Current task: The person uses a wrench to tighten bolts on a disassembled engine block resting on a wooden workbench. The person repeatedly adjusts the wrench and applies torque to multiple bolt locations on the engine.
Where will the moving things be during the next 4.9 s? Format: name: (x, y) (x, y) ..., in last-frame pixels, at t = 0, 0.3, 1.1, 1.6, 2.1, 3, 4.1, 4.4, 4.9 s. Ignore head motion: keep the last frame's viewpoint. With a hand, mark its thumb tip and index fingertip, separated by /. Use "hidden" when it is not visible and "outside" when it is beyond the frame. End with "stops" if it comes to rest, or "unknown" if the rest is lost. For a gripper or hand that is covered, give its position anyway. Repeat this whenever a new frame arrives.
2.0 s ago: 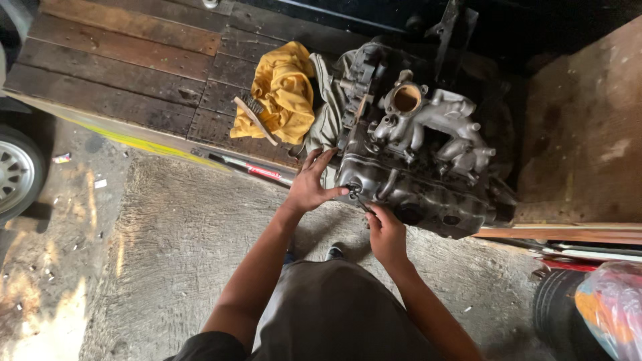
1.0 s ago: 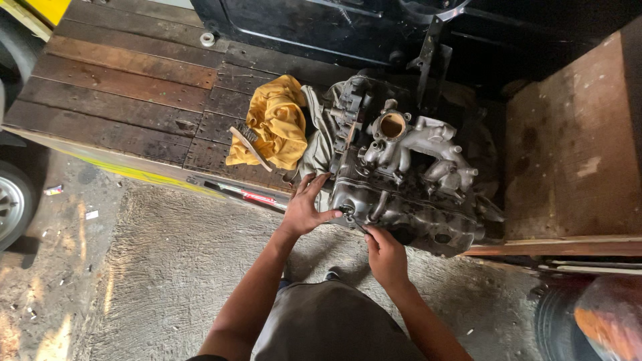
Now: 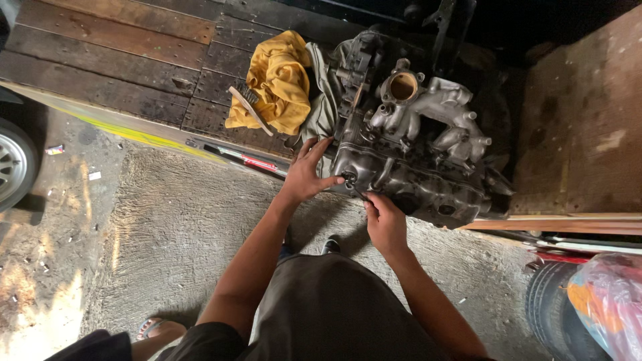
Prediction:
metal wrench: (365, 199) (363, 198) (369, 201) (373, 202) (352, 199) (358, 189) (373, 190) (353, 204) (349, 197)
left hand: (346, 184)/(330, 137) (345, 184)/(328, 138) (339, 171)/(329, 139) (338, 170)/(330, 140) (336, 169)/(328, 140) (335, 166)/(325, 134) (331, 167)/(321, 136) (333, 168)/(323, 137) (337, 168)/(326, 137)
right hand: (366, 204)/(367, 194) (364, 203)/(365, 193) (363, 176)/(364, 176) (368, 204)/(368, 199) (351, 204)/(352, 197) (362, 194)/(359, 186) (375, 198)/(373, 187) (354, 208)/(354, 200) (348, 203)/(349, 196)

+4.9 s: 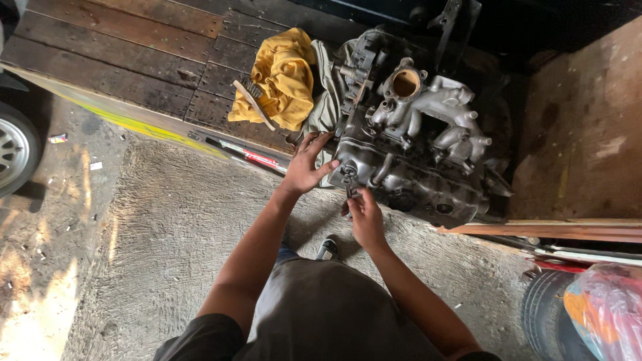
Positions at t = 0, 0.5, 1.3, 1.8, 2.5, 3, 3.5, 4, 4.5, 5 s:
metal wrench: (350, 194) (348, 194) (360, 196) (363, 196) (366, 198) (357, 198) (357, 197) (369, 186) (384, 181) (359, 198)
right hand: (349, 200)/(350, 193) (346, 197)/(347, 191) (358, 201)/(360, 193) (366, 177)/(366, 176) (368, 206)/(368, 198) (356, 202)/(358, 196) (355, 201)/(355, 196) (373, 193)/(374, 190) (385, 188)/(384, 180) (358, 203)/(356, 198)

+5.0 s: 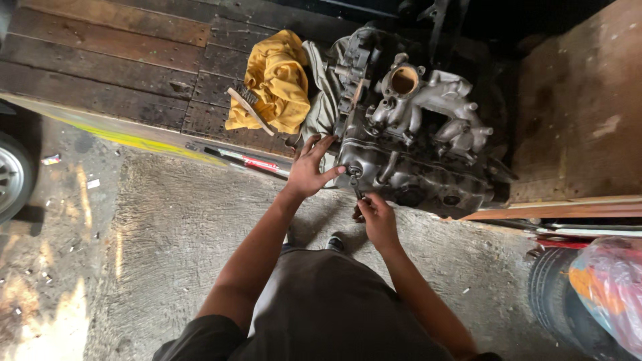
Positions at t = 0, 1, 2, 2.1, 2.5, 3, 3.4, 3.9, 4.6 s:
metal wrench: (360, 197) (372, 190) (363, 193) (361, 193) (358, 194) (370, 186) (379, 174) (359, 195) (361, 191)
left hand: (345, 171)/(333, 137) (348, 171)/(335, 134) (345, 167)/(333, 135) (346, 167)/(332, 135) (343, 168)/(333, 138) (343, 167)/(329, 136) (345, 169)/(321, 132) (340, 172)/(329, 136) (341, 171)/(329, 137)
right hand: (360, 201)/(358, 197) (373, 195)/(373, 189) (362, 199)/(364, 191) (359, 199)/(361, 191) (357, 197)/(359, 189) (372, 190)/(371, 187) (382, 179)/(381, 170) (358, 202)/(356, 189) (364, 196)/(362, 185)

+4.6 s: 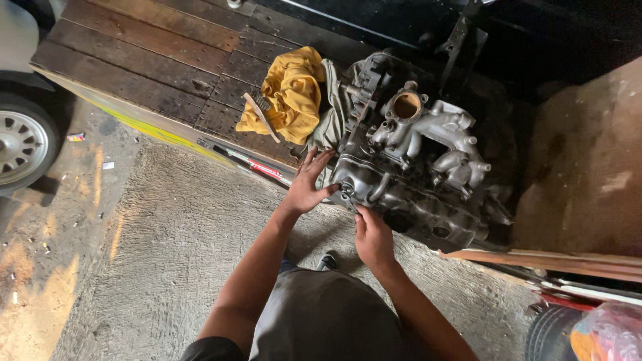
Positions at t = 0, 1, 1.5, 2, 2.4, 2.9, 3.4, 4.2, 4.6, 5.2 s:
metal wrench: (355, 211) (376, 206) (352, 213) (359, 208) (362, 192) (374, 211) (356, 211) (355, 208) (367, 201) (393, 194)
right hand: (357, 216)/(357, 205) (374, 215)/(375, 202) (352, 219)/(352, 212) (360, 215)/(361, 207) (372, 207)/(365, 201) (374, 218)/(377, 208) (353, 216)/(355, 213) (354, 212)/(354, 206) (374, 210)/(372, 205) (395, 199)/(396, 189)

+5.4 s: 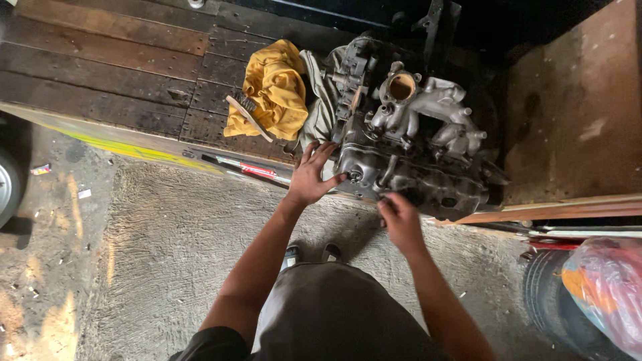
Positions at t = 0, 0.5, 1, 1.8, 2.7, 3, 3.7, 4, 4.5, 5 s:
metal wrench: (382, 200) (363, 199) (364, 200) hidden (358, 200) (357, 198) (371, 177) (377, 179) (368, 185) (366, 174)
right hand: (378, 204)/(375, 196) (363, 204)/(361, 198) (363, 203)/(361, 197) (377, 190)/(374, 188) (358, 205)/(360, 199) (357, 201)/(356, 196) (380, 190)/(376, 186) (388, 189)/(383, 184) (359, 184)/(364, 195) (355, 176)/(358, 186)

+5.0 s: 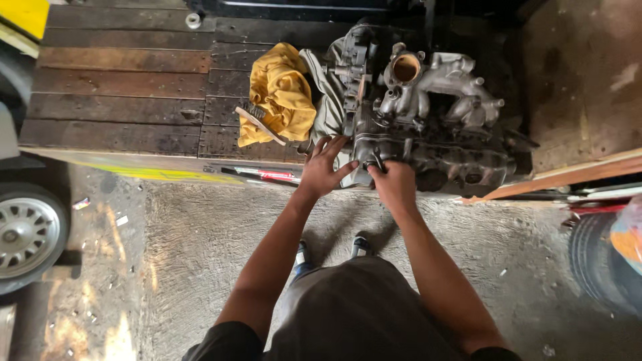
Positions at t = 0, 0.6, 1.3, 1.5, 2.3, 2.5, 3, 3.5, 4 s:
metal wrench: (380, 163) (379, 177) (379, 178) (382, 173) (383, 172) (383, 173) (379, 181) (379, 186) (379, 175)
left hand: (358, 165)/(345, 136) (353, 168)/(348, 138) (354, 169)/(350, 136) (353, 170)/(349, 137) (355, 170)/(349, 138) (354, 170)/(350, 138) (355, 170)/(349, 138) (354, 159)/(354, 135) (352, 143)/(350, 131)
right hand: (369, 167)/(374, 176) (371, 174)/(371, 187) (372, 171)/(373, 182) (369, 173)/(378, 181) (371, 175)/(380, 179) (369, 177)/(381, 180) (368, 180)/(379, 185) (377, 176)/(374, 188) (371, 174)/(374, 186)

